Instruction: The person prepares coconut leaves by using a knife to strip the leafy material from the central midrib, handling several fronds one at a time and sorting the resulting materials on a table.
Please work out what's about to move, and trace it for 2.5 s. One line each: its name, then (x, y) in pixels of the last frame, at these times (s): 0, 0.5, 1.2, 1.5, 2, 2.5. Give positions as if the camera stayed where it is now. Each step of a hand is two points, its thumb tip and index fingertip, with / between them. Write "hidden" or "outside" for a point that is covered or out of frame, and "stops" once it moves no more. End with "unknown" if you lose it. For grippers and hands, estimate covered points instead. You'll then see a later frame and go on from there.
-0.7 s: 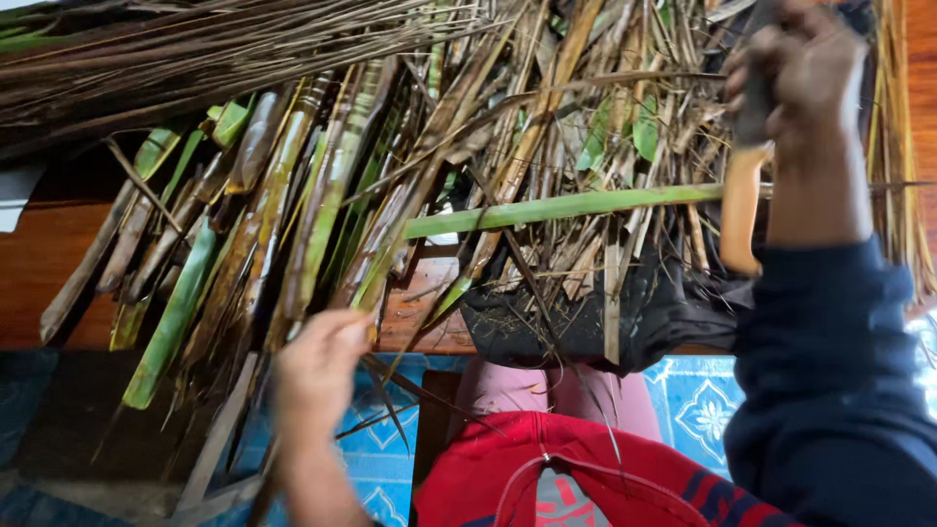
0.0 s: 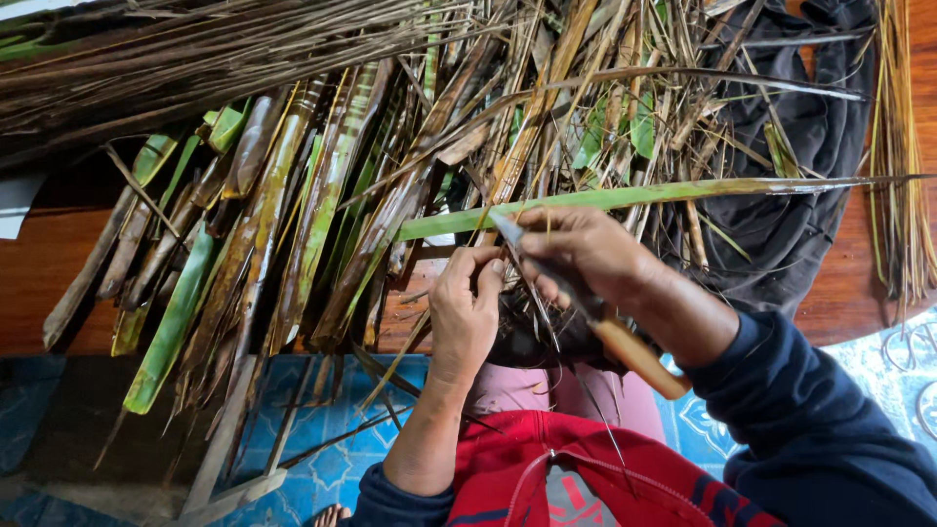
knife with wooden handle: (593, 310) (610, 274) (598, 311) (603, 303) (616, 257) (575, 365)
thin coconut leaf midrib: (509, 242) (524, 222) (517, 216) (511, 216) (527, 232) (490, 259)
left hand: (493, 258)/(501, 260) (490, 271)/(501, 275) (477, 295)/(489, 294) (469, 295)/(481, 294) (449, 331)/(456, 329) (485, 280)/(492, 279)
right hand: (522, 243)/(505, 233) (548, 197)/(542, 194) (540, 233)/(520, 213) (536, 230)/(524, 208) (575, 162)/(574, 148) (510, 292)/(491, 258)

